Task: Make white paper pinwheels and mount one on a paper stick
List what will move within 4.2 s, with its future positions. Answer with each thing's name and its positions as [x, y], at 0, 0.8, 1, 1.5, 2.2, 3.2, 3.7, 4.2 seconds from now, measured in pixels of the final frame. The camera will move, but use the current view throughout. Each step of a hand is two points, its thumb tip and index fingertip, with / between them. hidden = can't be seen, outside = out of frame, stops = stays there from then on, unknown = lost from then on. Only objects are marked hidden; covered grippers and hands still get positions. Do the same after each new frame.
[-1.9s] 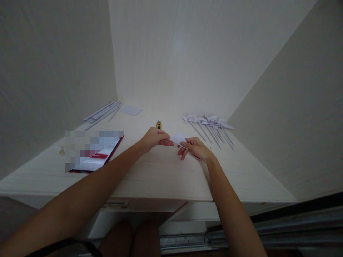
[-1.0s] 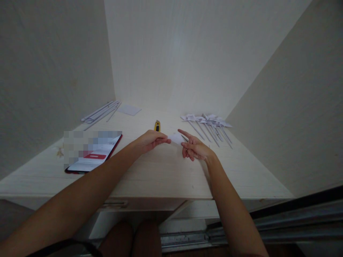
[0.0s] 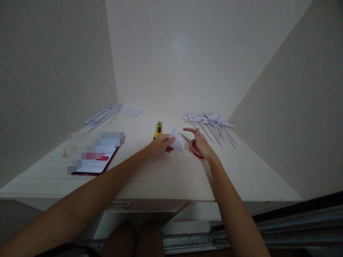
white paper square: [176, 141] [177, 150] [177, 150] [178, 139] [179, 136] [189, 133] [172, 153] [173, 155]
left hand: [177, 139]/[174, 146] [180, 148]/[177, 153] [180, 147]/[177, 151] [179, 137]/[180, 142] [179, 143]/[176, 132] [182, 152]/[188, 141] [170, 141]/[173, 143] [171, 165]/[174, 160]
right hand: [195, 128]/[182, 131] [178, 142]/[178, 144] [180, 139]/[181, 143] [185, 131]/[186, 138] [185, 131]/[186, 136] [195, 130]/[196, 134] [173, 145]/[176, 150] [173, 146]/[176, 151]

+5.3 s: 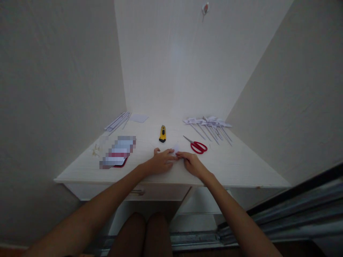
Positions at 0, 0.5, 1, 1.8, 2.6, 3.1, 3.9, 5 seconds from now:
left hand: [172, 163]/[178, 158] [169, 154]/[171, 152] [170, 152]/[172, 151] [170, 153]/[174, 152] [176, 148]/[179, 148] [172, 147]/[175, 142] [173, 159]/[177, 153] [178, 151]/[176, 143]
right hand: [187, 160]/[175, 156] [180, 159]/[170, 153] [186, 164]/[178, 161] [185, 166]/[174, 156] [184, 167]/[173, 157] [183, 166]/[174, 156] [186, 169]/[179, 155] [186, 156]/[177, 153]

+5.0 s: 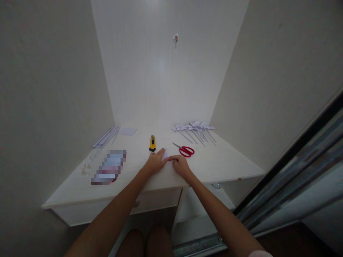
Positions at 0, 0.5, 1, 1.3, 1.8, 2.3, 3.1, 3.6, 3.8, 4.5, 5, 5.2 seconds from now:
white paper square: [166, 155] [167, 151] [168, 149] [167, 149] [165, 148] [163, 145] [162, 145] [162, 145] [162, 145] [166, 143] stops
left hand: [168, 158]/[166, 150] [168, 155]/[168, 151] [161, 153]/[166, 148] [164, 152]/[165, 148] [164, 150]/[164, 148] [159, 146]/[162, 147] [158, 143]/[159, 142] [159, 142]/[160, 144] [159, 141]/[160, 143] [163, 143]/[164, 143] stops
right hand: [176, 162]/[167, 160] [172, 146]/[167, 146] [175, 145]/[169, 144] [173, 145]/[168, 145] [170, 142]/[168, 141] [170, 142]/[168, 142] [166, 148]/[164, 141] [166, 146]/[165, 141] [166, 146]/[166, 143] stops

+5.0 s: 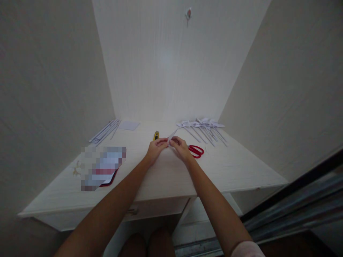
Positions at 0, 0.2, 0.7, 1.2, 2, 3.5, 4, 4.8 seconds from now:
white paper square: [171, 139] [171, 139] [171, 138] [171, 138] [169, 139] [168, 139] [167, 145] [167, 141]
left hand: [170, 143]/[169, 140] [170, 143]/[169, 140] [170, 143]/[169, 140] [170, 143]/[169, 140] [171, 144]/[168, 136] [156, 133]/[162, 133] [156, 132]/[164, 133] [165, 139]/[164, 137]
right hand: [170, 141]/[169, 140] [170, 142]/[169, 140] [171, 140]/[169, 140] [172, 140]/[170, 141] [172, 141]/[169, 142] [179, 136]/[176, 138] [176, 137]/[176, 143] [173, 141]/[175, 141]

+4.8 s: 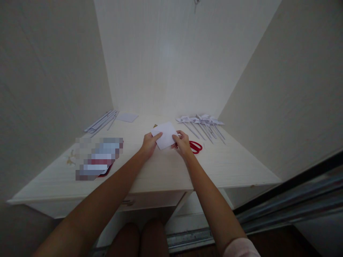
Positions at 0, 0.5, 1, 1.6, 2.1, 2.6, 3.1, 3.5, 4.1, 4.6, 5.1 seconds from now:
white paper square: [165, 135] [164, 135] [165, 134] [168, 130] [168, 129] [170, 129] [167, 127] [167, 131] [165, 125] [161, 120] [162, 110]
red-handled scissors: [194, 146] [194, 146] [194, 146] [194, 146] [194, 146] [194, 146] [194, 146] [188, 144] [187, 143] [181, 136] [168, 139]
left hand: [163, 133]/[162, 131] [165, 135]/[163, 133] [164, 135]/[163, 133] [163, 134]/[164, 133] [162, 132]/[162, 133] [165, 134]/[166, 133] [162, 133]/[163, 137] [162, 132]/[162, 136] [161, 132]/[161, 135] [159, 127]/[158, 131] [157, 118]/[157, 124]
right hand: [172, 135]/[174, 135] [171, 135]/[173, 135] [169, 136]/[171, 136] [171, 133]/[174, 133] [171, 134]/[172, 133] [171, 133]/[171, 134] [181, 131]/[177, 136] [192, 148]/[194, 146] [191, 149]/[190, 148] [177, 139]/[178, 137] [179, 139]/[163, 144]

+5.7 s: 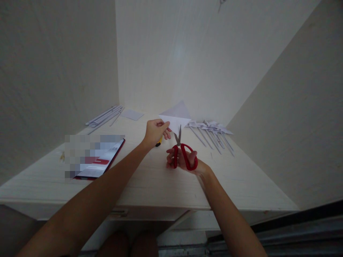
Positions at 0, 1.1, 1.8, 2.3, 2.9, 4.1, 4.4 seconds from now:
right hand: [195, 151]/[169, 154] [198, 149]/[171, 153] [197, 151]/[171, 153] [197, 148]/[175, 155] [195, 147]/[177, 155] [191, 145]/[176, 155] [190, 145]/[176, 155]

